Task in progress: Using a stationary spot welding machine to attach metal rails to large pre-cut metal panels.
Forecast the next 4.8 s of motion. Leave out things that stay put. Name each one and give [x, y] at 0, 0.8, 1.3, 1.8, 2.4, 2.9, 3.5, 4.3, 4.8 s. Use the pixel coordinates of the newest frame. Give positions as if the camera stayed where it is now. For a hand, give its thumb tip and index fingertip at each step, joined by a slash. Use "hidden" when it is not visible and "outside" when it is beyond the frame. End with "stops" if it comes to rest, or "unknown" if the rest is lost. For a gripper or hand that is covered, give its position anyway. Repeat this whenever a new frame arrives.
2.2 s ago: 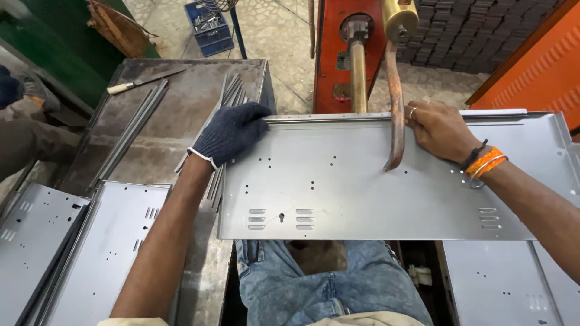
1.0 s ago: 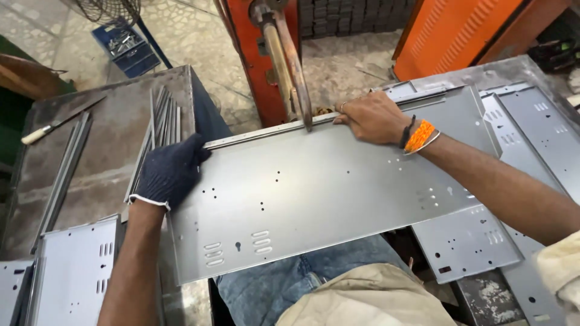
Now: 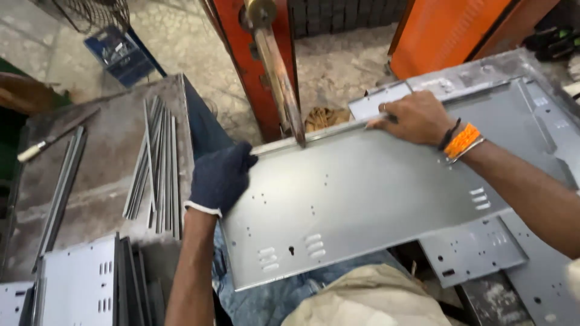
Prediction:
grey perforated metal panel: [390, 181] [419, 170] [342, 191] [262, 216] [261, 224] [211, 237] [209, 241] [220, 244] [276, 240]
long metal spacer strip: [362, 122] [409, 107] [348, 119] [267, 142] [252, 156] [211, 161] [211, 168] [212, 181] [268, 191]
thin metal rail: [362, 127] [409, 112] [348, 124] [267, 146] [252, 161] [211, 165] [213, 172] [214, 184] [270, 195]
left hand: [252, 158]/[246, 158] [268, 130]/[274, 110] [230, 151]/[217, 155] [266, 151]/[260, 137] [274, 155]/[262, 159] [238, 160]/[222, 164] [221, 175]/[206, 180] [227, 185]/[213, 188] [281, 194]/[264, 201]
right hand: [371, 128]/[383, 115] [421, 110]/[432, 96] [370, 126]/[373, 108] [325, 132]/[345, 135] [327, 145]/[331, 142] [337, 131]/[331, 117] [337, 134]/[315, 125] [333, 148]/[322, 139] [341, 189]/[336, 167]

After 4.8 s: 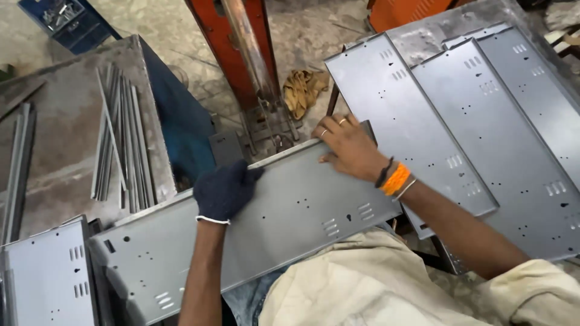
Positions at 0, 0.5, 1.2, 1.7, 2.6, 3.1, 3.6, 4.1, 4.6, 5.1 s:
grey perforated metal panel: [249, 222] [257, 225] [187, 261] outside [25, 305] stops
grey perforated metal panel: [412, 131] [412, 131] [412, 131] [412, 131] [412, 131] [389, 152] [391, 124] [290, 138] [276, 132] [276, 133]
long metal spacer strip: [245, 168] [264, 179] [347, 181] [250, 201] [367, 180] [424, 163] [474, 113] [363, 95] [413, 89] [281, 71]
thin metal rail: [246, 172] [264, 177] [186, 212] hidden hidden hidden hidden hidden hidden hidden
left hand: [259, 171]/[242, 178] [269, 186]/[259, 178] [187, 216]/[190, 206] outside [360, 186]/[360, 179] [383, 171]/[377, 170] [353, 132]/[353, 121] [255, 169]/[256, 161] [179, 158]/[164, 135] [181, 133]/[162, 101]
right hand: [321, 162]/[316, 139] [283, 182]/[284, 163] [372, 193]/[381, 188] [276, 206]/[282, 203] [371, 189]/[374, 186] [426, 191]/[419, 191] [470, 129]/[449, 127] [363, 126]/[349, 121] [418, 92]/[423, 82] [278, 74]/[288, 56]

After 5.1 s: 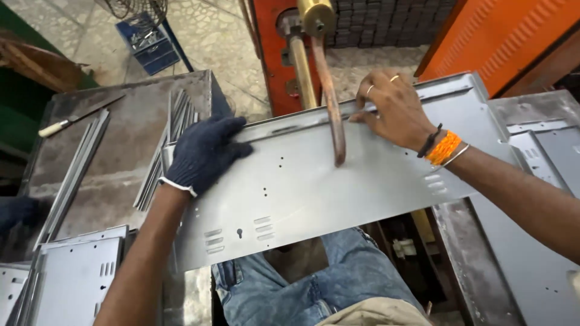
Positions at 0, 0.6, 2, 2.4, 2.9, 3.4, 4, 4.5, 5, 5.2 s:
grey perforated metal panel: [340, 172] [348, 166] [333, 161] [342, 158] [326, 167] [325, 166] [328, 165] [329, 165] [334, 174] [328, 180]
long metal spacer strip: [353, 115] [370, 110] [355, 106] [359, 104] [347, 106] [348, 107] [350, 107] [349, 108] [341, 107] [337, 108]
thin metal rail: hidden hidden [101, 204] [40, 199] [203, 127] [220, 118] [297, 117] [330, 118] [341, 112] [336, 112]
left hand: [250, 156]/[239, 124] [148, 165]/[145, 160] [161, 253]/[163, 243] [137, 182]/[132, 175] [285, 115]/[277, 119] [222, 112]/[228, 118] [242, 118]/[247, 123] [284, 121]/[288, 137] [217, 123]/[218, 113] [219, 141]/[221, 120]
right hand: [351, 118]/[363, 104] [371, 111]/[373, 110] [360, 108]/[363, 105] [361, 107]/[362, 104] [350, 104]/[358, 105] [351, 116]/[349, 104] [353, 117]/[353, 104] [354, 115]/[352, 103] [358, 112]/[350, 100] [354, 108]/[349, 101]

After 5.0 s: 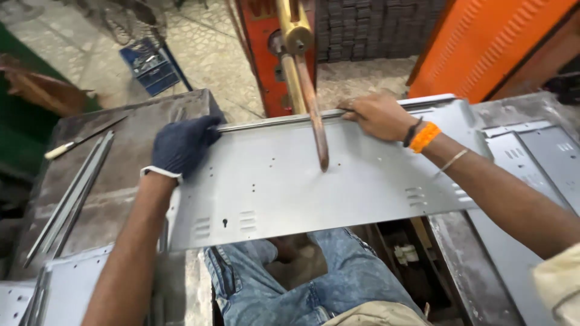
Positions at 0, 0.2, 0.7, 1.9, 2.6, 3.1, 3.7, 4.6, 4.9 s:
grey perforated metal panel: [326, 175] [321, 181] [320, 178] [324, 170] [324, 178] [324, 196] [337, 224] [370, 213] [394, 215]
long metal spacer strip: [331, 112] [327, 113] [317, 113] [307, 118] [317, 120] [324, 134] [339, 157] [363, 148] [385, 153]
thin metal rail: [331, 117] [326, 117] [317, 118] [309, 123] [318, 125] [324, 139] [339, 162] [363, 152] [385, 157]
left hand: [216, 131]/[217, 122] [218, 148]/[219, 128] [221, 149]/[198, 157] [183, 142]/[187, 123] [200, 152]/[209, 137] [200, 169]/[207, 161] [217, 194]/[217, 184] [245, 177]/[244, 172] [263, 182]/[258, 181]
right hand: [347, 116]/[339, 105] [343, 113]/[339, 106] [330, 115]/[326, 107] [324, 118]/[311, 108] [330, 121]/[336, 116] [333, 136]/[339, 132] [353, 160]/[364, 159] [373, 150]/[384, 147] [390, 159]/[400, 155]

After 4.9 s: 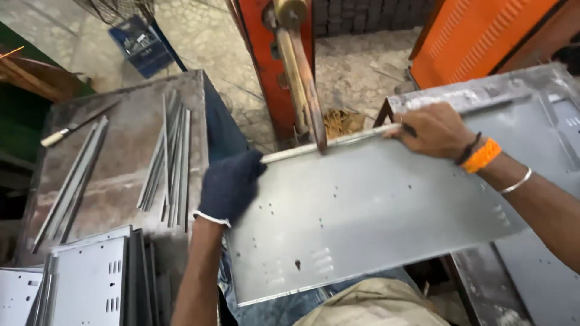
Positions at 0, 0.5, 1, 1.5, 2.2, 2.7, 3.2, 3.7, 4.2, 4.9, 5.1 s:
grey perforated metal panel: [394, 193] [429, 177] [439, 173] [310, 214] [274, 220] [270, 209] [209, 237] [210, 237] [241, 245] [295, 253] [296, 254]
long metal spacer strip: [385, 129] [420, 110] [434, 108] [312, 138] [269, 151] [266, 140] [206, 163] [206, 169] [244, 180] [295, 199] [300, 202]
thin metal rail: [385, 133] [420, 114] [434, 113] [312, 142] [269, 155] [266, 144] [206, 168] [205, 173] [244, 184] [295, 202] [300, 200]
left hand: [258, 164]/[253, 164] [302, 136]/[301, 115] [301, 117]/[296, 97] [186, 177]/[178, 167] [297, 151]/[292, 147] [291, 146]/[287, 139] [236, 168]/[221, 170] [238, 173]/[223, 173] [263, 183]/[248, 183] [312, 207]/[300, 201] [312, 207]/[301, 199]
right hand: [390, 134]/[400, 130] [421, 114]/[436, 101] [437, 113]/[449, 98] [372, 133]/[373, 120] [343, 139]/[342, 134] [336, 134]/[344, 128] [331, 134]/[327, 127] [353, 141]/[348, 135] [362, 147]/[354, 141] [363, 192]/[364, 171] [365, 188]/[363, 173]

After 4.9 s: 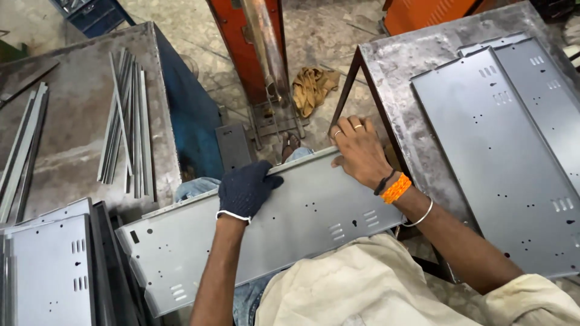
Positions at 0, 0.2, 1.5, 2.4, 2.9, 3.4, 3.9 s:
grey perforated metal panel: [263, 228] [264, 230] [149, 303] outside stops
grey perforated metal panel: [498, 158] [498, 158] [498, 158] [498, 158] [498, 158] [524, 169] [507, 158]
long metal spacer strip: [263, 172] [268, 175] [297, 194] [272, 197] [376, 171] [443, 181] [428, 156]
thin metal rail: [263, 176] [268, 173] [106, 261] hidden hidden hidden hidden
left hand: [281, 179]/[268, 174] [282, 180]/[270, 172] [117, 229]/[119, 233] [133, 228]/[106, 226] [352, 169]/[358, 163] [378, 189]/[383, 187] [429, 194]/[436, 195]
right hand: [333, 161]/[334, 139] [335, 157]/[332, 142] [312, 193]/[319, 192] [286, 199]/[295, 194] [379, 185]/[389, 178] [445, 187]/[450, 183] [416, 163]/[425, 165]

